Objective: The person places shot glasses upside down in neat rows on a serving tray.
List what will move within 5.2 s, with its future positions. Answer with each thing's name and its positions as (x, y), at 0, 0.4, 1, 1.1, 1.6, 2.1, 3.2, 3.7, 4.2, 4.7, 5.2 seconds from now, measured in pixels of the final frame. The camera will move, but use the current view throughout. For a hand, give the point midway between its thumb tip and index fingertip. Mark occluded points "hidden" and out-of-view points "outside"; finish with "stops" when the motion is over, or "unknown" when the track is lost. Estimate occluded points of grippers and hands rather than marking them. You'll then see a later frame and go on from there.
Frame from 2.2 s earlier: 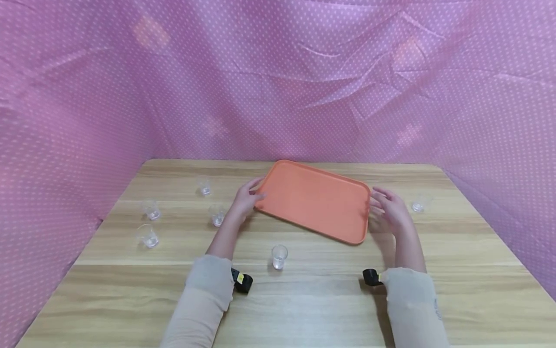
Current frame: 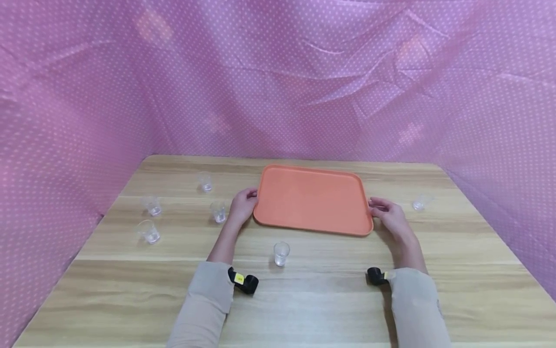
right hand: (365, 204) (364, 205) (364, 204) (364, 205) (362, 203) (360, 202) (440, 192) (422, 198) (416, 200) stops

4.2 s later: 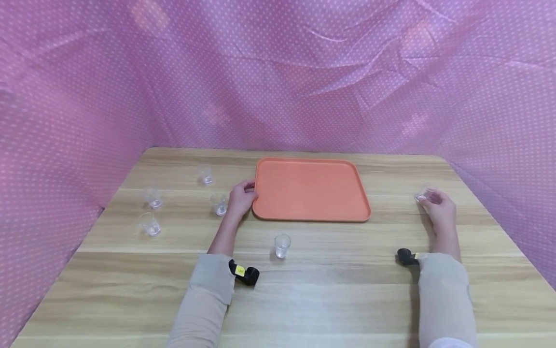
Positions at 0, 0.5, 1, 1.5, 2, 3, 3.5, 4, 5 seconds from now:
clear shot glass: (423, 195) (422, 195) (422, 195) (422, 194) (419, 194) (396, 176) (365, 170) (334, 168) (298, 168)
right hand: (419, 194) (419, 194) (417, 195) (417, 196) (416, 193) (389, 178) (358, 170) (328, 168) (291, 168)

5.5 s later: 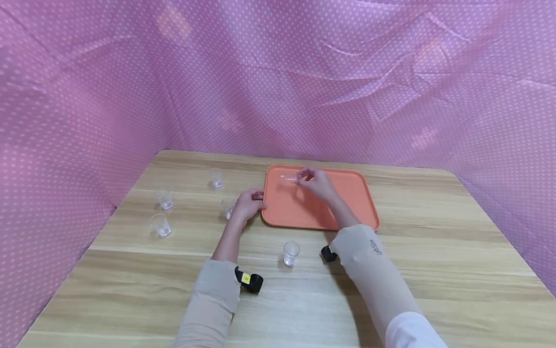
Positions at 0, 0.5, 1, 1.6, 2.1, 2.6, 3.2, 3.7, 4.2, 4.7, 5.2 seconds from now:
clear shot glass: (291, 178) (288, 181) (282, 181) (276, 182) stops
right hand: (294, 179) (288, 173) (278, 174) (272, 177) (271, 177) (273, 175) (294, 183) (301, 224) (295, 247) (289, 256) (287, 259)

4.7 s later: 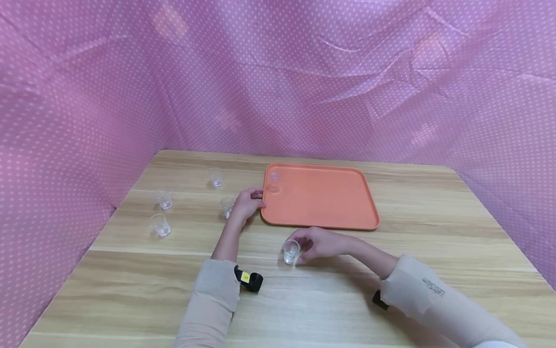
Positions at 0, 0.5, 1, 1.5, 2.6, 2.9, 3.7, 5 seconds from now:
clear shot glass: (291, 251) (291, 252) (291, 252) (292, 249) (303, 206) (302, 196) (298, 178) (296, 183)
right hand: (288, 255) (287, 258) (286, 259) (288, 254) (298, 208) (296, 198) (291, 182) (295, 173)

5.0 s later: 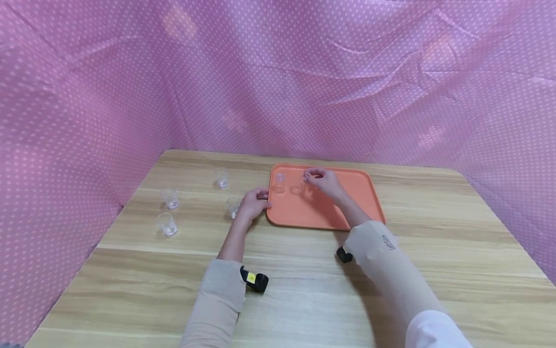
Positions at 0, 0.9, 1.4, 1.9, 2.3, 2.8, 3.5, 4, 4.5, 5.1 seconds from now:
left hand: (267, 198) (267, 198) (267, 198) (267, 198) (267, 198) (267, 198) (267, 198) (271, 190) (256, 172) (237, 195)
right hand: (301, 174) (289, 175) (287, 176) (294, 174) (342, 174) (380, 191) (374, 201) stops

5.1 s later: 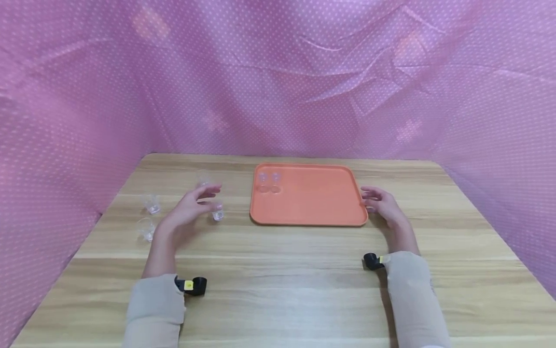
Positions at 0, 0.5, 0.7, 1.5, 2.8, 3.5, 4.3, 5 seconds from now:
clear shot glass: (217, 211) (216, 210) (216, 210) (218, 208) (255, 184) (283, 176) (290, 178) (289, 181)
left hand: (218, 196) (215, 211) (216, 213) (218, 214) (254, 188) (279, 176) (292, 172) (288, 175)

